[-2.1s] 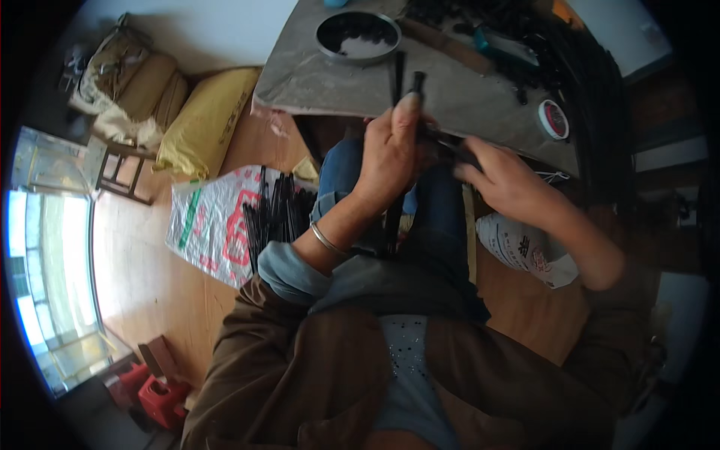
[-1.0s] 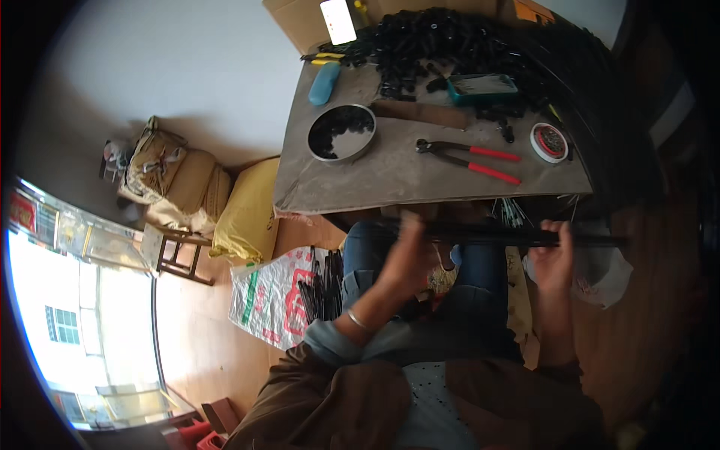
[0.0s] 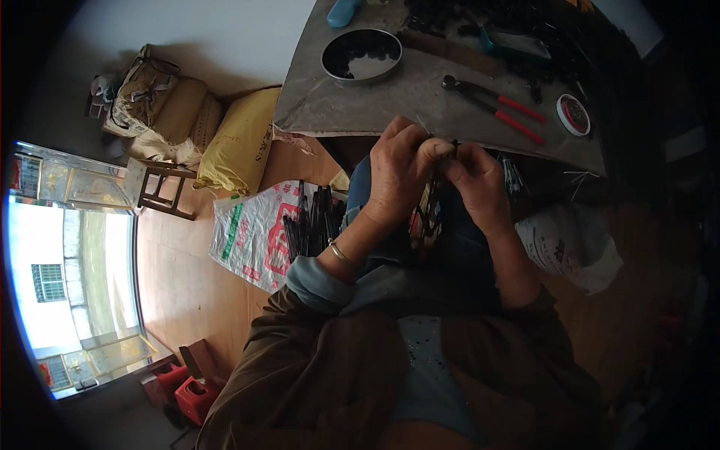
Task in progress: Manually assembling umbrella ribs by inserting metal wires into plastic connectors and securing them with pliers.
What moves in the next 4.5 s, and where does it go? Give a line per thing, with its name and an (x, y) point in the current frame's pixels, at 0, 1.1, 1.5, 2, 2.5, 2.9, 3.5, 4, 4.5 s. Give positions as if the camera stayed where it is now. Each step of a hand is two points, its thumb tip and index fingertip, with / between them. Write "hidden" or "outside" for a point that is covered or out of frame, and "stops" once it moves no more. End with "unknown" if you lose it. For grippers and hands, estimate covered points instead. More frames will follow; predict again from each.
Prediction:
black umbrella rib assembly with runner: (436, 180) (434, 186) (434, 176) (431, 159) (435, 169) (438, 172) (439, 173) (445, 173) (446, 176)
small black plastic connector cap: hidden hidden hidden (432, 97) (440, 107) (444, 109) (446, 109) (450, 113) (452, 117)
left hand: (445, 140)/(432, 144) (403, 59)/(396, 65) (386, 58)/(375, 56) (421, 82)/(438, 93) (429, 93)/(444, 110) (439, 95)/(444, 109) (442, 92)/(443, 106) (444, 120)/(450, 104) (452, 130)/(454, 104)
right hand: (442, 161)/(446, 161) (437, 175)/(435, 169) (435, 172)/(434, 169) (432, 141)/(428, 147) (432, 150)/(428, 155) (434, 151)/(428, 152) (434, 150)/(426, 151) (452, 139)/(439, 146) (448, 146)/(447, 158)

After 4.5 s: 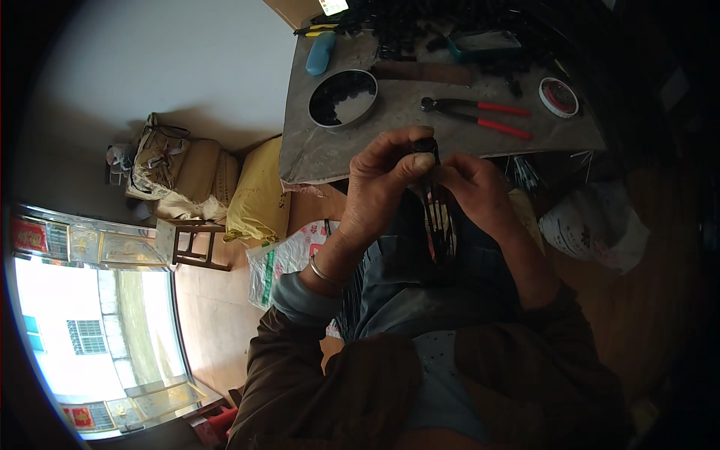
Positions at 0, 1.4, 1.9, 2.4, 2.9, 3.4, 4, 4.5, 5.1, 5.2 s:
red-handled pliers: (477, 114) (477, 114) (477, 114) (477, 114) (477, 114) (477, 114) (477, 114) (469, 107) (444, 161) (440, 159)
black umbrella rib assembly with runner: (434, 200) (429, 204) (427, 213) (416, 214) (390, 208) (378, 215) (386, 213) stops
small black plastic connector cap: (424, 145) (414, 145) (399, 160) (396, 168) (379, 173) hidden hidden hidden hidden hidden
left hand: (426, 158)/(424, 132) (425, 159)/(418, 141) (413, 174)/(408, 155) (418, 183)/(418, 175) (345, 159)/(398, 175) (337, 164)/(384, 187) (344, 166)/(389, 187) (335, 165)/(389, 178) (342, 156)/(397, 172) (343, 157)/(397, 173)
right hand: (432, 170)/(437, 181) (416, 179)/(431, 187) (424, 187)/(427, 195) (417, 202)/(427, 210) (390, 171)/(402, 159) (383, 157)/(400, 157) (393, 169)/(396, 171) (473, 115)/(486, 111) (470, 168)/(462, 146) (469, 161)/(460, 143)

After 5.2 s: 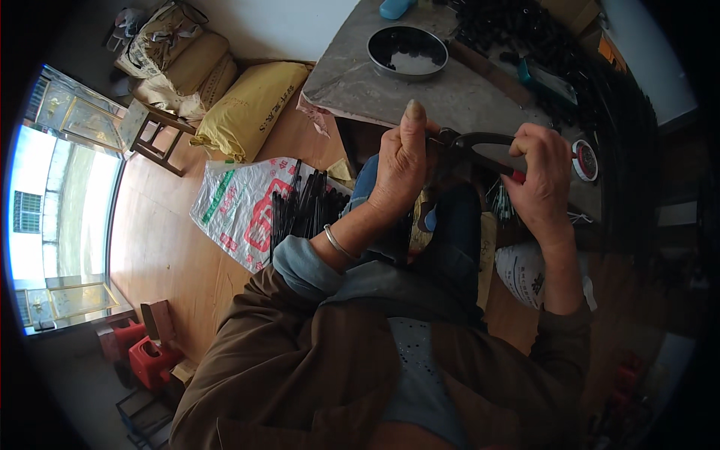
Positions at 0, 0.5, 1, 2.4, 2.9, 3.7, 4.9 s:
red-handled pliers: (489, 153) (467, 195) (468, 191) (466, 229) (467, 246) (584, 142) (596, 134)
black umbrella rib assembly with runner: (416, 174) (412, 175) (409, 181) (414, 197) (423, 192) hidden (420, 165)
left hand: (410, 100)/(443, 144) (410, 104)/(436, 150) (410, 113)/(438, 157) (434, 126)/(451, 183) (430, 123)/(448, 173) unknown
right hand: (507, 168)/(519, 150) (471, 233)/(470, 220) (476, 225)/(471, 214) (468, 227)/(463, 263) (456, 230)/(455, 261) (582, 151)/(588, 149) (594, 144)/(599, 146)

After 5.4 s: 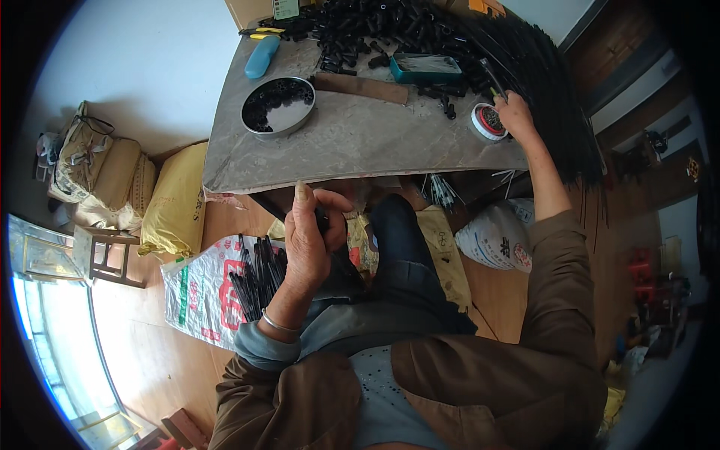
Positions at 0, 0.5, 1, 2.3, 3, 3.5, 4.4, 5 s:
red-handled pliers: (501, 94) (373, 160) (334, 176) (353, 217) (374, 210) (396, 218) (382, 115) (373, 124)
black umbrella rib assembly with runner: (313, 222) (323, 235) (308, 237) (298, 240) (314, 239) (320, 236) (281, 274) (271, 283)
left hand: (296, 184)/(347, 208) (295, 198)/(322, 175) (273, 203)/(308, 174) (254, 192)/(308, 197) (282, 189)/(332, 209) (296, 181)/(337, 209) unknown
right hand: (495, 97)/(500, 100) (352, 159)/(350, 179) (309, 185)/(310, 202) (335, 233)/(324, 228) (362, 228)/(366, 218) (373, 237)/(385, 239) (371, 128)/(387, 110) (363, 129)/(361, 110)

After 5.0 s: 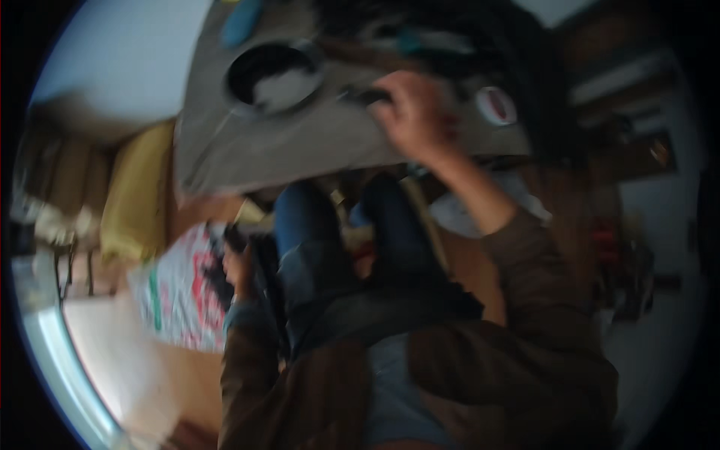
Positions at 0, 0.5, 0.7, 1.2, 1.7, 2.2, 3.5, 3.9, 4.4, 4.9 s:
red-handled pliers: (388, 101) (404, 113) stops
bunch of loose black umbrella ribs: hidden hidden hidden hidden (564, 66) (608, 24) (519, 31) (487, 13) (476, 8) outside
left hand: (248, 244)/(226, 242) (316, 162)/(324, 147) (334, 119)/(338, 105) (332, 119)/(334, 110) (338, 117)/(339, 109) (357, 109)/(357, 105) outside/(540, 9) outside/(510, 1) outside unknown
right hand: (377, 107)/(378, 85) (523, 64)/(527, 60) (529, 75)/(540, 76) (544, 70)/(544, 76) (567, 70)/(565, 70) (615, 42)/(616, 44) (560, 85)/(560, 90) (556, 76)/(559, 79) (533, 62)/(531, 43) (448, 71)/(438, 78)

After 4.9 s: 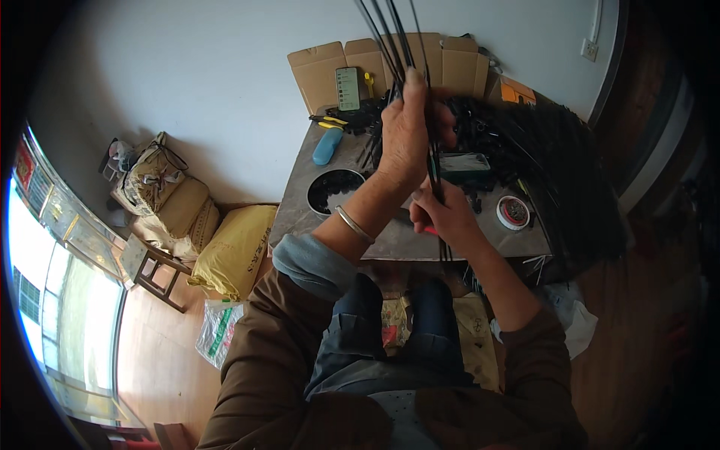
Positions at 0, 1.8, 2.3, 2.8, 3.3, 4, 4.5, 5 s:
bunch of loose black umbrella ribs: (423, 129) (398, 192) (401, 192) (401, 216) (401, 210) (395, 210) (397, 212) (401, 214)
left hand: (415, 73)/(446, 100) (402, 232)/(412, 230) (405, 233)/(388, 207) (382, 251)/(390, 188) (413, 198)/(420, 190) (405, 192)/(413, 186) (409, 192)/(416, 188) (416, 196)/(422, 190)
right hand: (415, 190)/(415, 196) (429, 173)/(415, 146) (397, 164)/(381, 164) (392, 225)/(381, 224) (459, 157)/(460, 152) (436, 170)/(436, 166) (433, 190)/(425, 179) (436, 183)/(427, 176)

